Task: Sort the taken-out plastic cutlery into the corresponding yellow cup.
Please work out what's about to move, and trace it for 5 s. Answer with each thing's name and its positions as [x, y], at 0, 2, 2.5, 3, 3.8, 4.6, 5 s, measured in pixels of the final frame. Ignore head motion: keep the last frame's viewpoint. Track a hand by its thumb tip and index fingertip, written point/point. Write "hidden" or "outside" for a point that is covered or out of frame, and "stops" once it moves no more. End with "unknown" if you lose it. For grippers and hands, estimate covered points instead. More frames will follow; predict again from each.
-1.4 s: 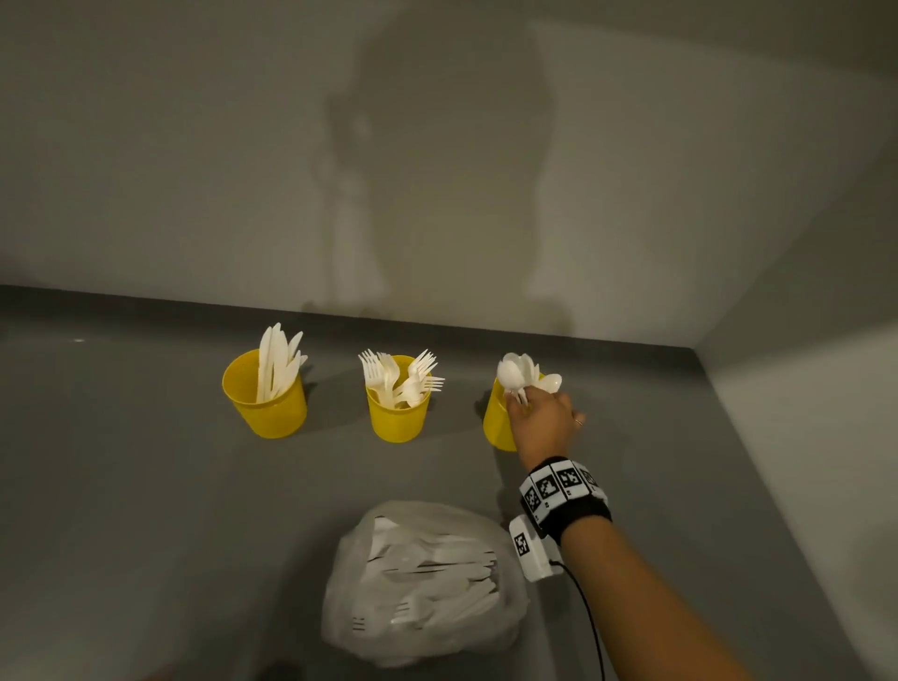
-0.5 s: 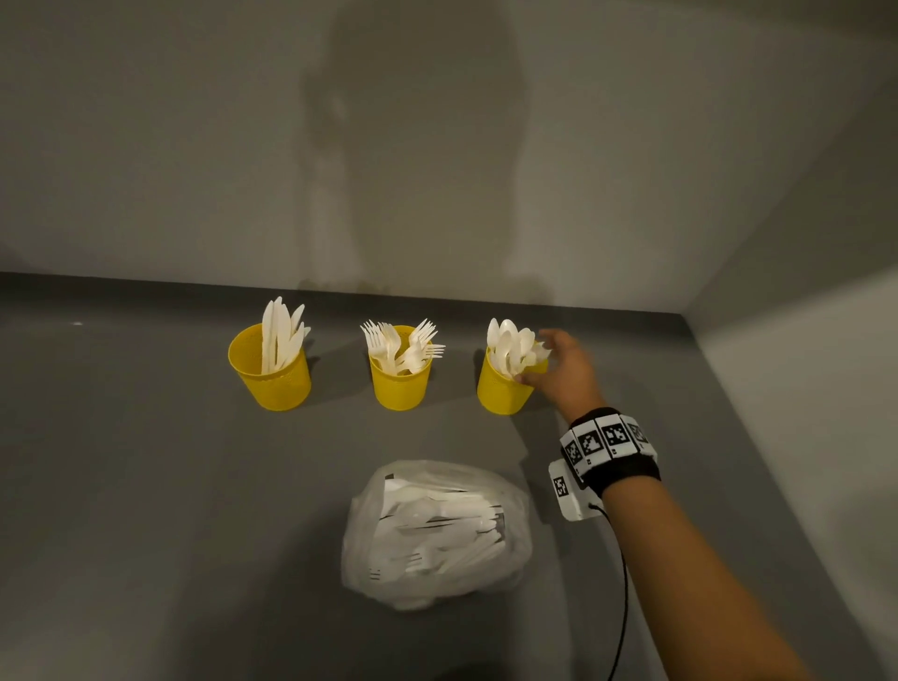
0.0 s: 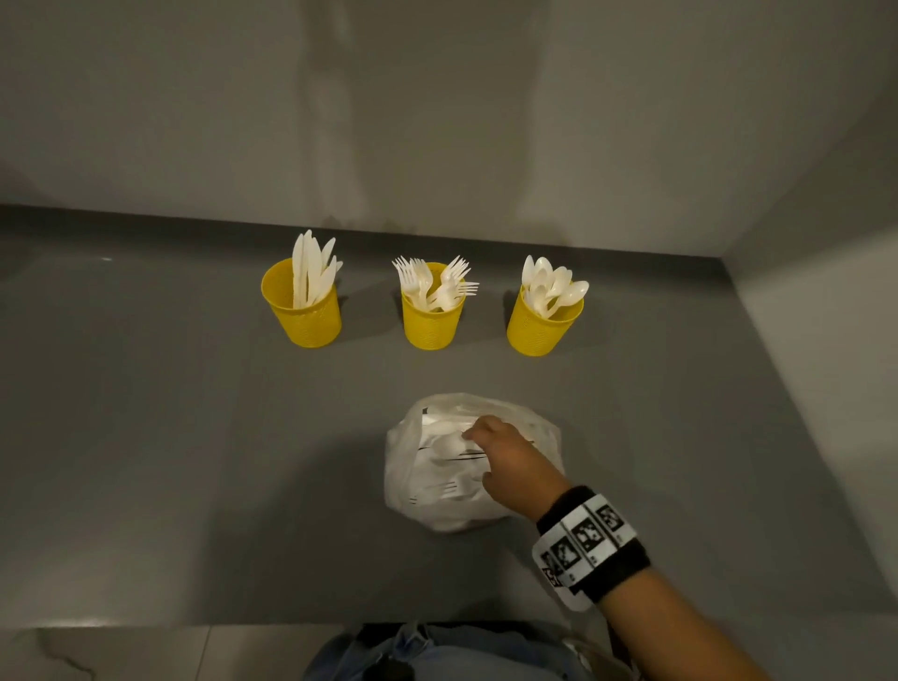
white plastic knife: hidden hidden [404, 316] [287, 265] hidden hidden hidden

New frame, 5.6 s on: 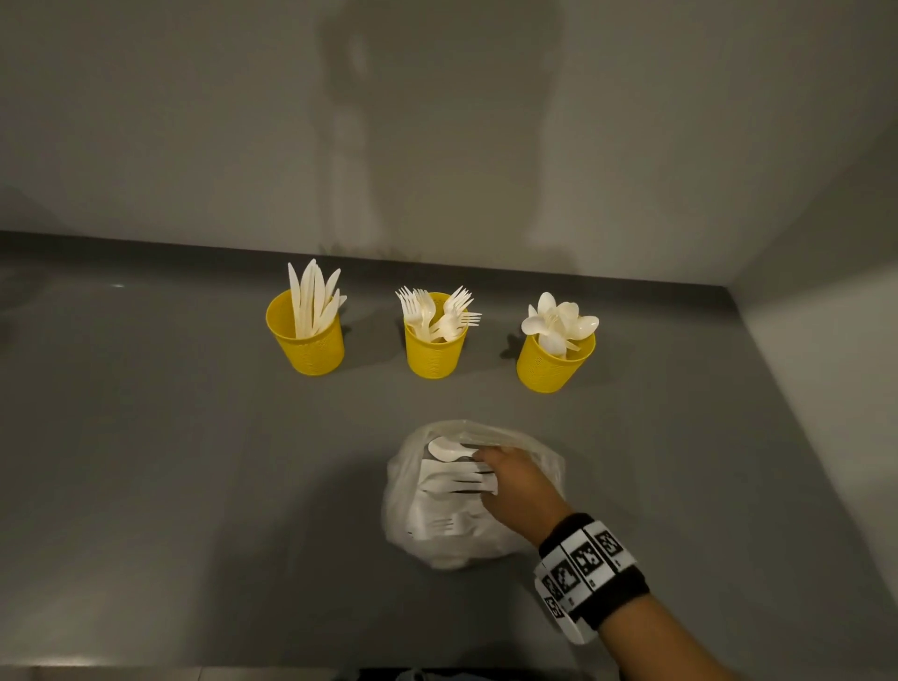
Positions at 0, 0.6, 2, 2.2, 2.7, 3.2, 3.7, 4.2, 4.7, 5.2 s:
bunch of white plastic forks: hidden hidden hidden [513, 378] [475, 367] [483, 367] [472, 363] [493, 345] [508, 350] [440, 304]
white plastic knife: hidden hidden hidden [495, 387] [450, 389] [274, 272] hidden hidden hidden hidden
white plastic knife: hidden hidden hidden [525, 391] [485, 379] [495, 384] [476, 366] [438, 364] [281, 268] hidden

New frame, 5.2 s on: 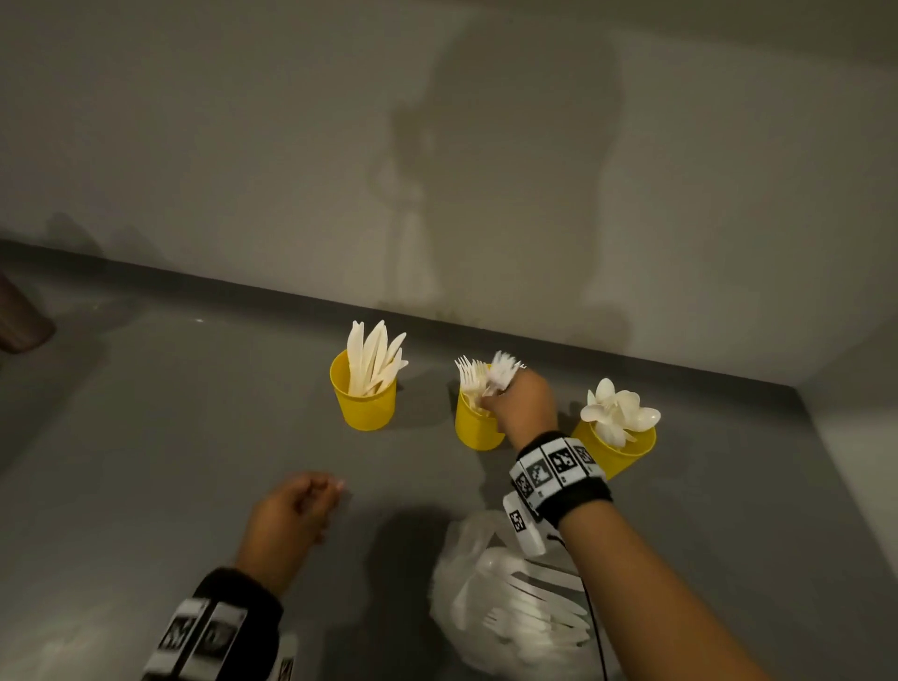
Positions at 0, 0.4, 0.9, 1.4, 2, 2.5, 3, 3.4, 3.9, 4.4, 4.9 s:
clear plastic bag: [516, 597] [516, 597] [527, 592] [511, 575] [482, 550] [471, 538] stops
small bunch of white plastic cutlery: hidden hidden hidden [493, 560] [471, 560] [570, 496] [556, 517] [544, 493] [576, 491] [588, 460] [550, 473]
white plastic fork: hidden hidden hidden hidden hidden hidden hidden [533, 473] [476, 370] [492, 388] hidden
white plastic knife: hidden hidden hidden hidden hidden hidden hidden hidden [564, 489] [576, 458] [534, 471]
white plastic spoon: hidden hidden hidden hidden hidden hidden hidden hidden [574, 449] [582, 422] [541, 425]
left hand: [337, 486]/[341, 498] [445, 541]/[447, 550] [455, 555]/[486, 508] [429, 553]/[461, 502] [413, 534]/[426, 470] [390, 548]/[405, 480] [492, 504]/[503, 502] [553, 505]/[531, 499] [480, 370]/[479, 363] [509, 389]/[491, 356] [534, 456]/[537, 455]
right hand: [482, 393]/[485, 390] [535, 415]/[533, 400] [541, 614]/[524, 566] [532, 577]/[523, 564] [517, 565]/[507, 547] [554, 525]/[539, 519] [538, 544]/[518, 517] [525, 526]/[528, 483] [560, 506]/[554, 500] [571, 480]/[566, 470] [544, 490]/[528, 470]

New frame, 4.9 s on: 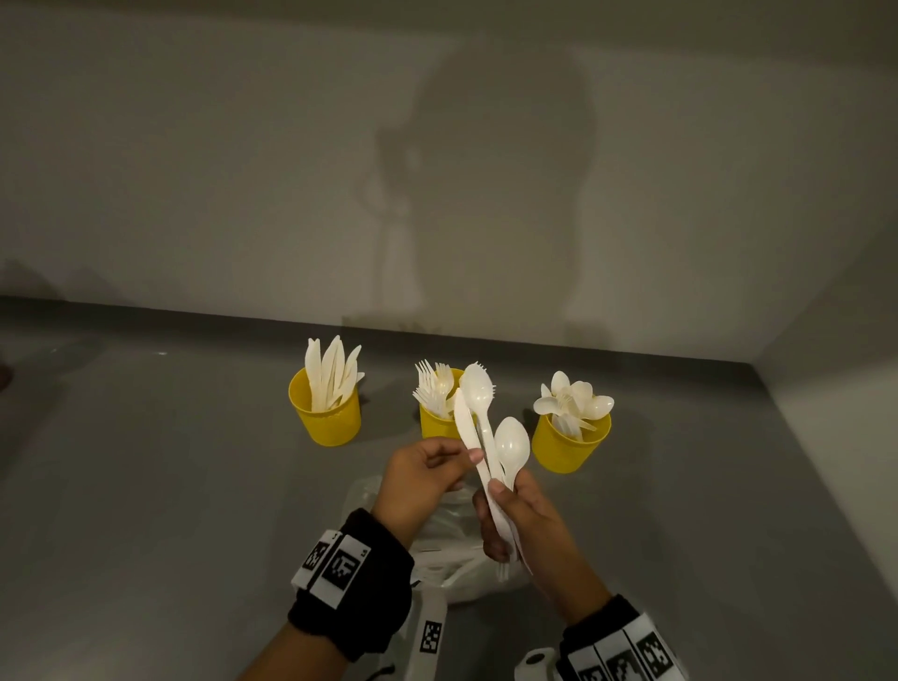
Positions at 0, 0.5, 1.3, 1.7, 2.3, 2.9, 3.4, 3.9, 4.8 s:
small bunch of white plastic cutlery: [497, 466] [497, 467] [489, 470] [481, 468] [486, 455] [487, 465] [642, 495] [662, 479] [494, 466]
white plastic knife: [481, 466] [484, 479] [476, 480] [465, 473] [303, 362] hidden hidden hidden hidden
white plastic spoon: [485, 421] [488, 416] [462, 417] [446, 420] [458, 417] [456, 430] [571, 368] hidden hidden
white plastic knife: hidden hidden hidden hidden [479, 456] [473, 454] [632, 487] [651, 477] [302, 350]
left hand: [480, 451]/[481, 450] [478, 455]/[483, 445] [470, 455]/[475, 447] [464, 459]/[465, 454] [306, 358]/[302, 346] [457, 434]/[457, 437] [585, 376]/[574, 381] [613, 403]/[604, 398] [303, 358]/[301, 355]
right hand: [489, 483]/[477, 466] [497, 475]/[474, 478] [474, 476]/[467, 457] [469, 482]/[463, 451] [476, 469]/[471, 474] [471, 472]/[470, 473] [635, 500]/[625, 494] [653, 480]/[637, 464] [495, 473]/[475, 475]

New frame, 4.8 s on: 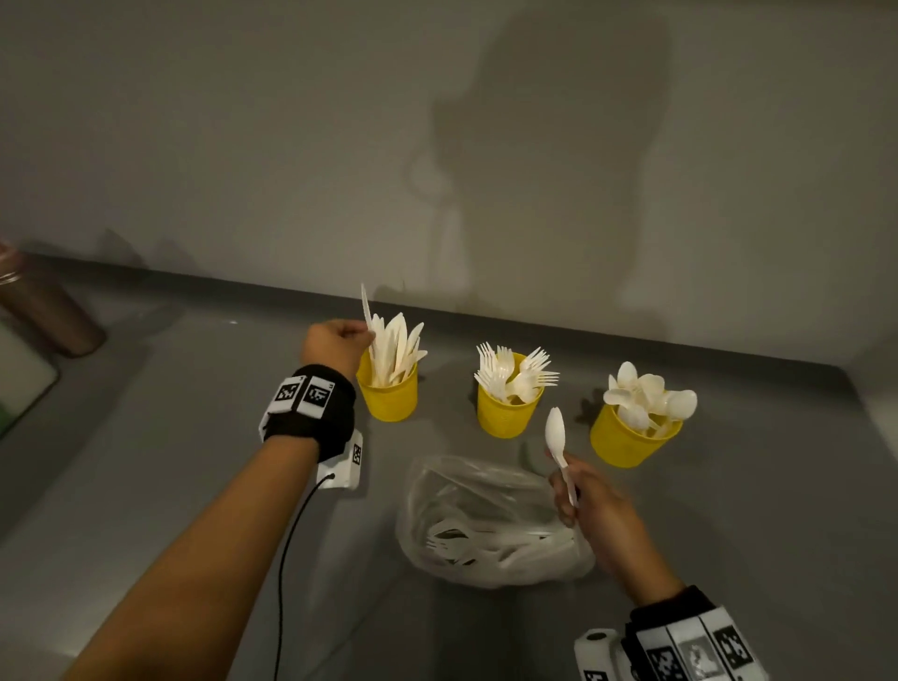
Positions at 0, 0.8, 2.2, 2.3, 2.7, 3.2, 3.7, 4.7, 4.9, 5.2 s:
large bunch of white plastic cutlery: [494, 543] [494, 543] hidden hidden [494, 535] [588, 460] [578, 477] [535, 451] stops

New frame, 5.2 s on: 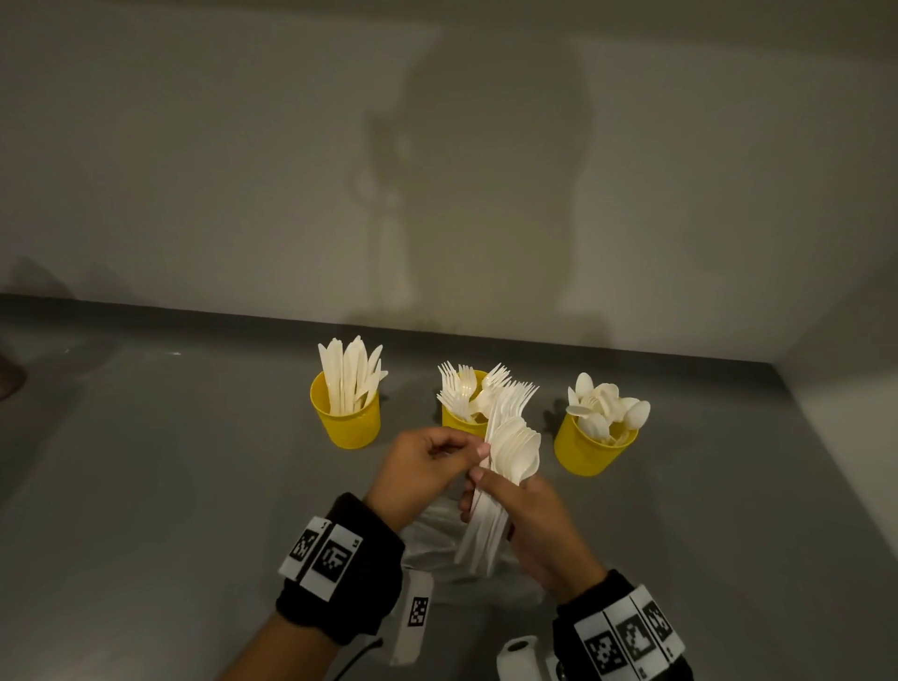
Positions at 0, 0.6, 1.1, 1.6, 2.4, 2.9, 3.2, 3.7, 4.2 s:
large bunch of white plastic cutlery: [501, 475] [480, 475] [487, 470] [497, 470] [542, 471] [640, 510] [730, 526] [746, 504] [739, 505]
white plastic knife: hidden [454, 465] [454, 457] [317, 334] hidden hidden hidden hidden hidden
pair of white plastic spoons: hidden hidden hidden hidden [520, 462] [573, 451] [626, 368] [643, 404] [640, 418]
left hand: [484, 451]/[491, 454] [455, 436]/[455, 433] [455, 449]/[451, 423] [319, 351]/[313, 334] [524, 481]/[512, 451] [583, 447]/[580, 437] [637, 367]/[630, 369] [662, 401]/[641, 396] [639, 425]/[619, 400]
right hand: [469, 469]/[466, 461] [461, 464]/[447, 448] [471, 455]/[462, 437] [478, 454]/[474, 453] [483, 486]/[500, 431] [587, 505]/[614, 502] [681, 507]/[713, 511] [698, 492]/[722, 496] [692, 492]/[713, 497]

